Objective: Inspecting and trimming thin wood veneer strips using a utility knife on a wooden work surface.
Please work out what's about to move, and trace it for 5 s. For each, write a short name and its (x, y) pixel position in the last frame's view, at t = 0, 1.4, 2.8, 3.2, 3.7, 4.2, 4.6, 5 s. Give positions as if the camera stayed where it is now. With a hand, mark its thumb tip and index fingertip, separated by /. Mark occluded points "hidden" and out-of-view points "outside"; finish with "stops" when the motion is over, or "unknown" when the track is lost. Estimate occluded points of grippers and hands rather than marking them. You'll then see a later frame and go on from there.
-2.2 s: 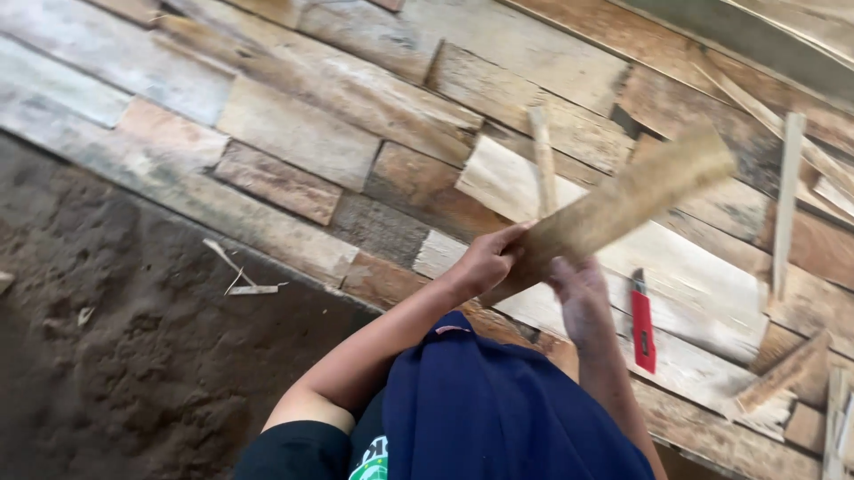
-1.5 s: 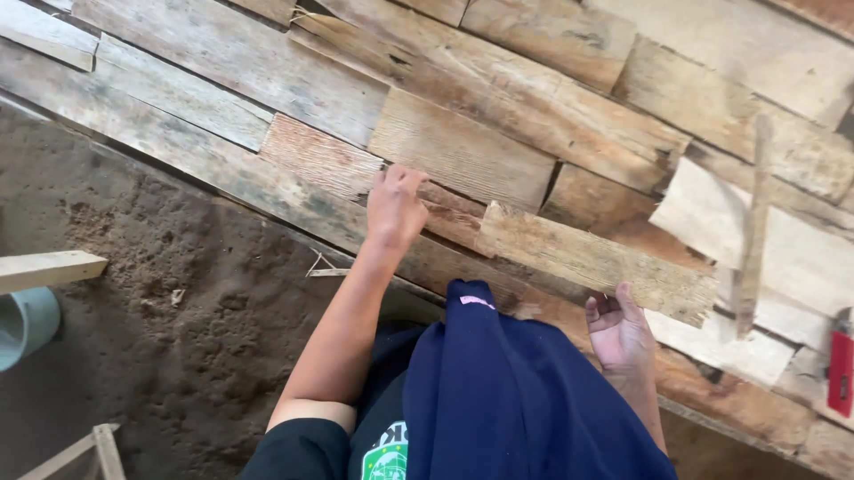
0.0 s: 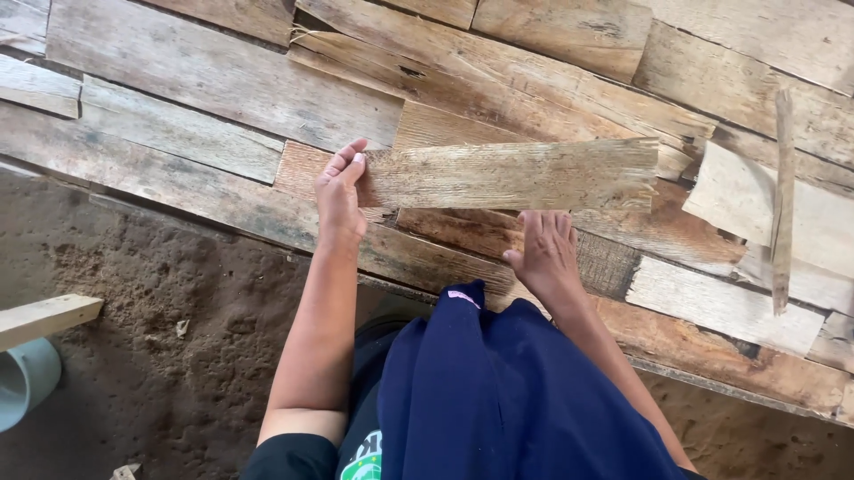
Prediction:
long tan veneer strip: (510, 176) (508, 239) (489, 232) stops
short mottled brown veneer piece: (460, 231) (662, 153) (662, 153) (662, 153) (659, 150) (787, 196) (804, 231) outside
left hand: (361, 160)/(362, 143) (409, 214)/(408, 190) (567, 208)/(564, 197) (585, 201)/(570, 202) (580, 202)/(569, 202) (596, 255)/(609, 235) (620, 310)/(639, 264) (668, 301)/(672, 260)
right hand: (507, 258)/(523, 224) (609, 253)/(625, 242) (588, 199)/(593, 183) (658, 226)/(664, 214) (657, 216)/(679, 206) (754, 261)/(771, 259) (780, 294)/(799, 292) (848, 304)/outside

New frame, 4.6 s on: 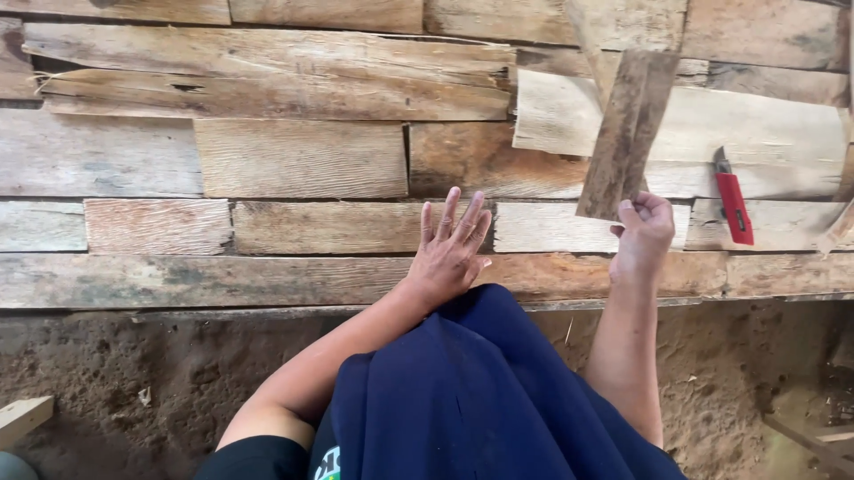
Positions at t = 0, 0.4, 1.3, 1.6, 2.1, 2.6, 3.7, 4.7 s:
short mottled brown veneer piece: (628, 136) (690, 128) (457, 105) (449, 105) stops
narrow split veneer strip: (590, 60) (590, 60) (615, 113) (634, 104) (562, 199) (559, 210) (531, 129) (499, 127)
left hand: (487, 265)/(488, 216) (527, 243)/(516, 203) (474, 120)/(438, 94) (522, 137)/(530, 110) (512, 205)/(501, 156) (466, 196)/(467, 191) (454, 236)/(466, 214) (480, 246)/(488, 221)
right hand: (624, 204)/(639, 197) (687, 194)/(702, 186) (624, 189)/(631, 187) (643, 198)/(647, 188) (640, 232)/(625, 218) (691, 214)/(680, 196) (518, 192)/(518, 189) (554, 180)/(561, 175)

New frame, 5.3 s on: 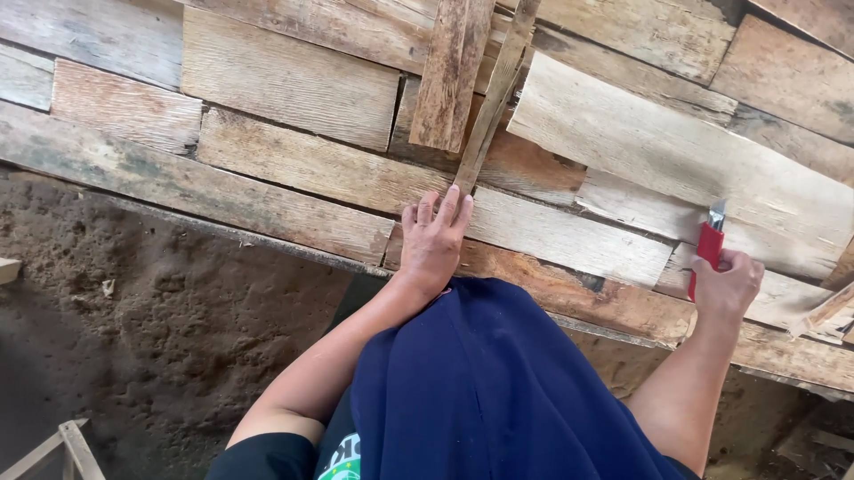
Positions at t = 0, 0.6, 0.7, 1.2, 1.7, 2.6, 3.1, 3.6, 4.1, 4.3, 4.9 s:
narrow split veneer strip: (496, 96) (498, 85) (499, 82) (505, 75) (506, 75) (504, 78) (505, 81) (506, 80) (507, 80) (507, 81) (505, 87)
red utility knife: (709, 248) (503, 188) (494, 187) hidden hidden hidden hidden hidden hidden hidden (506, 232)
right hand: (695, 259)/(712, 261) (508, 194)/(518, 189) (498, 199)/(513, 189) (503, 201)/(479, 181) (520, 206)/(496, 189) (506, 201)/(480, 185) (519, 201)/(495, 184) (513, 201)/(487, 187) (501, 200)/(478, 185) (503, 201)/(477, 185) (538, 241)/(533, 224)

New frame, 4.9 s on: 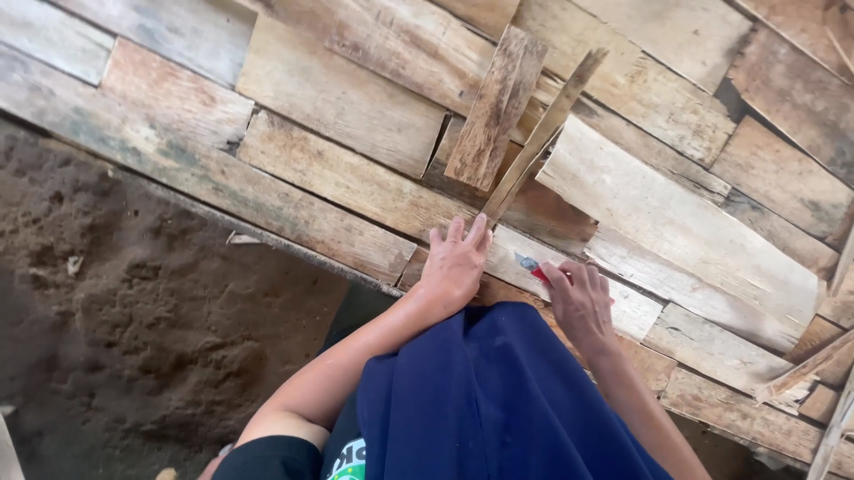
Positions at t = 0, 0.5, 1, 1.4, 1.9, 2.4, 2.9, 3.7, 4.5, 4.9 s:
narrow split veneer strip: (539, 140) (533, 146) (567, 127) (641, 184) (676, 212) (675, 217) (726, 253) (666, 232) (652, 256) (764, 242)
red utility knife: (539, 273) (588, 295) stops
left hand: (468, 264)/(486, 235) (474, 236)/(475, 220) (502, 228)/(497, 235) (534, 257)/(526, 270) (555, 272)/(546, 285) (552, 275)/(548, 283) (560, 275)/(554, 288) (561, 280)/(559, 290) (570, 283)/(568, 293) (549, 265)/(554, 272)
right hand: (546, 283)/(545, 267) (498, 216)/(504, 215) (516, 206)/(521, 208) (551, 212)/(551, 227) (564, 233)/(565, 253) (567, 240)/(565, 258) (578, 248)/(579, 272) (590, 244)/(582, 283) (581, 251)/(575, 300) (664, 242)/(645, 272)

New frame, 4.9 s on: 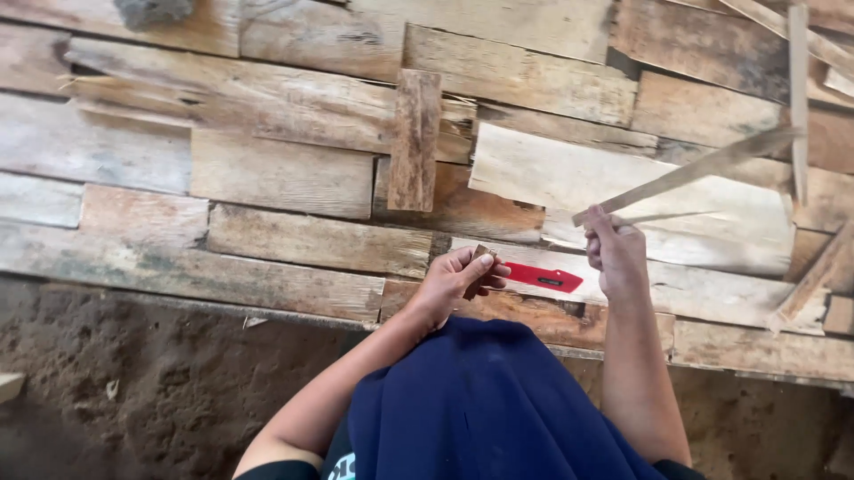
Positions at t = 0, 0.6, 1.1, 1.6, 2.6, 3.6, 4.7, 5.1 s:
narrow split veneer strip: (685, 175) (579, 145) (579, 145) (579, 145) (597, 146) (467, 130) stops
wide pale veneer sheet: (630, 197) (630, 197) (630, 197) (630, 197) (630, 197) (630, 197) (536, 124) (658, 167)
tiny brown veneer piece: (482, 256) (453, 251) (434, 253) stops
left hand: (491, 258)/(499, 263) (448, 246)/(447, 233) (411, 267)/(415, 239) (427, 276)/(428, 241) (416, 170)/(386, 158) (415, 170)/(402, 159) (553, 225)/(550, 209) (672, 263)/(662, 245)
right hand: (593, 204)/(588, 237) (462, 228)/(461, 229) (444, 232)/(445, 229) (442, 241)/(442, 230) (559, 170)/(552, 159) (571, 204)/(568, 210) (638, 239)/(638, 229) (733, 285)/(734, 279)

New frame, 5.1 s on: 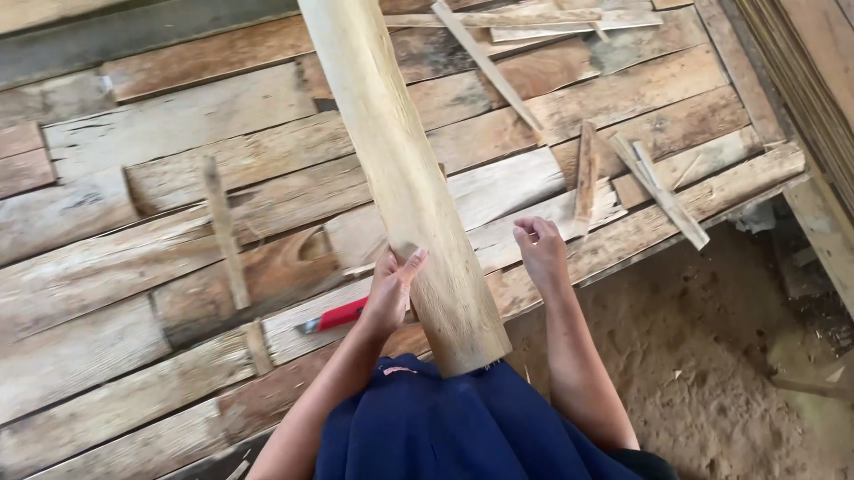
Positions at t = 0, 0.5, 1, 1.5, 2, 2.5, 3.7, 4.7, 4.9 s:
wide pale veneer sheet: (400, 173) (486, 151) (457, 137) (443, 147) (444, 151) (477, 132) (502, 104) stops
bunch of thin veneer scraps: (586, 177) (591, 167) (653, 180) (617, 124) (515, 93) (565, 17) (622, 71) (716, 83) (794, 71)
left hand: (427, 247)/(421, 235) (549, 200)/(538, 198) (521, 170)/(507, 177) (512, 170)/(493, 177) (515, 158)/(497, 162) (528, 135)/(511, 139) (607, 118)/(580, 120) (753, 88)/(752, 102) (827, 94)/(780, 88)
right hand: (515, 230)/(517, 224) (580, 185)/(599, 172) (645, 187)/(651, 171) (613, 144)/(624, 119) (506, 106)/(511, 89) (571, 34)/outside (611, 87)/(621, 74) (743, 123)/(737, 110) (810, 111)/(819, 103)

